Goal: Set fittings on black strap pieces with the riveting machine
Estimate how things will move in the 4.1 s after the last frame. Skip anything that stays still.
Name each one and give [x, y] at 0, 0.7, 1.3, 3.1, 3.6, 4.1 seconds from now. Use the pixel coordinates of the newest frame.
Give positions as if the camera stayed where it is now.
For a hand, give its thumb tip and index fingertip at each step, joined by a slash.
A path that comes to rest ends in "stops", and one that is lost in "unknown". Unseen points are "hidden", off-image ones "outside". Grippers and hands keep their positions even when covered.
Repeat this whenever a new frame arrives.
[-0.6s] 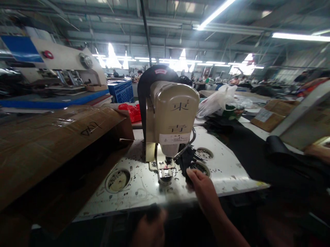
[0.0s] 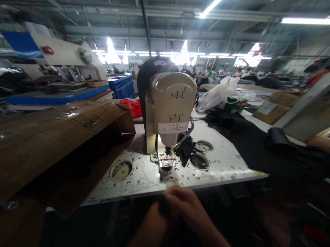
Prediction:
bunch of black strap pieces: [162, 204] [152, 191] [152, 171] hidden [160, 209] [149, 204]
black strap piece: hidden [163, 189] [167, 178] [186, 158] hidden hidden
left hand: [180, 205]/[178, 215] [169, 189]/[166, 196] [165, 168]/[161, 173] unknown
right hand: [166, 194]/[165, 203] [166, 185]/[164, 183] [167, 179]/[169, 191] [187, 156]/[185, 158] [164, 206]/[163, 209] [179, 184]/[173, 180]

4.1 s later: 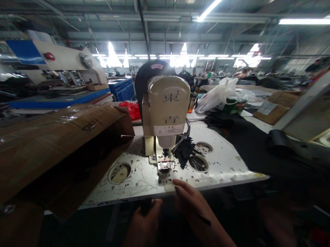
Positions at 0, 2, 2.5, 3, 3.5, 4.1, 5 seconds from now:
bunch of black strap pieces: [146, 207] [147, 161] [149, 189] [152, 223] [151, 220] [147, 201] [151, 176]
black strap piece: [192, 208] [166, 170] [169, 174] hidden hidden hidden hidden
black strap piece: hidden hidden hidden hidden [165, 217] [169, 187] [164, 185]
left hand: [161, 201]/[161, 209] [157, 159]/[153, 166] unknown
right hand: [177, 187]/[171, 183] [167, 171]/[170, 180] [173, 177]/[176, 188] [172, 192]/[171, 192] [167, 204]/[165, 214] [167, 190]/[169, 201] [164, 187]/[168, 201]

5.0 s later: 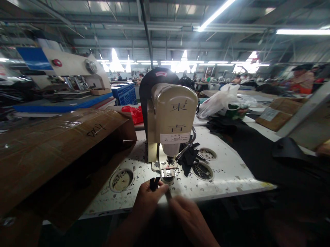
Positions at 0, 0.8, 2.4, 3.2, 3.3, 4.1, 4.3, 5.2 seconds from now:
bunch of black strap pieces: [154, 184] [158, 168] [156, 222] [148, 214] [148, 212] [145, 191] [145, 187] [159, 167]
black strap piece: [168, 194] [169, 177] hidden hidden hidden hidden hidden hidden
black strap piece: hidden hidden hidden [165, 221] [166, 220] [172, 186] [170, 181] [170, 177]
left hand: [168, 183]/[164, 189] [169, 168]/[166, 168] [166, 224]/[165, 232] [165, 213]/[165, 208] [167, 212]/[168, 208] unknown
right hand: [168, 197]/[173, 212] [170, 179]/[168, 187] [175, 198]/[171, 198] [167, 213]/[167, 228] unknown

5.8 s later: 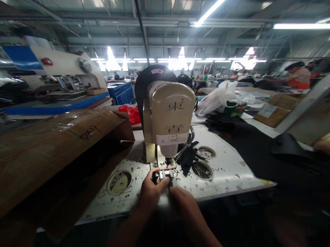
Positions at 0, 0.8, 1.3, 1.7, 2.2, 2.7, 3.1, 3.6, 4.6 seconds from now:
bunch of black strap pieces: [155, 177] [152, 170] [154, 187] [156, 206] [159, 238] [149, 231] [149, 219] [154, 200] [149, 195]
black strap piece: [170, 183] [168, 178] [167, 180] [186, 166] hidden hidden hidden hidden hidden
black strap piece: hidden hidden hidden hidden hidden [181, 205] [173, 220] [167, 216] [169, 182]
left hand: [167, 177]/[160, 171] [162, 167]/[159, 167] unknown
right hand: [171, 187]/[171, 198] [169, 184]/[170, 193] [170, 185]/[171, 194] [189, 164]/[189, 165] [162, 234]/[158, 232] [182, 201]/[181, 209] [185, 214]/[180, 220] [168, 218]/[173, 237] [170, 183]/[168, 191]

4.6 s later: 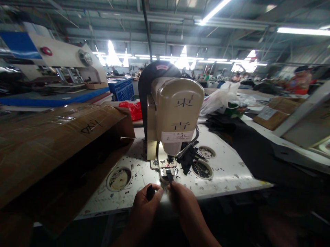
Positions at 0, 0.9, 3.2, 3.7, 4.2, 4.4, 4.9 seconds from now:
bunch of black strap pieces: [150, 192] [150, 192] hidden hidden hidden [159, 228] [158, 223]
black strap piece: [170, 180] [170, 179] [169, 180] [170, 179] [190, 157] hidden hidden
right hand: [171, 180]/[168, 188] [170, 179]/[167, 187] [170, 178]/[166, 186] [169, 179]/[168, 187] [192, 159]/[192, 156] [182, 187]/[180, 184] [165, 219]/[161, 222]

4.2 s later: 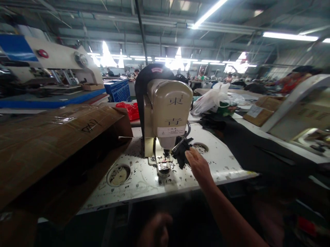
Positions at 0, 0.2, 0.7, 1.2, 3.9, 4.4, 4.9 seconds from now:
bunch of black strap pieces: hidden [158, 217] [157, 211] [156, 209] hidden [150, 197] [154, 178]
black strap piece: hidden hidden hidden [169, 208] hidden [163, 198] [166, 183]
left hand: [159, 212]/[170, 223] [155, 198]/[170, 210] [165, 203]/[170, 215] [168, 205]/[165, 221] unknown
right hand: [187, 154]/[187, 151] [178, 179]/[176, 177] [163, 208]/[159, 211] [170, 197]/[167, 203] unknown

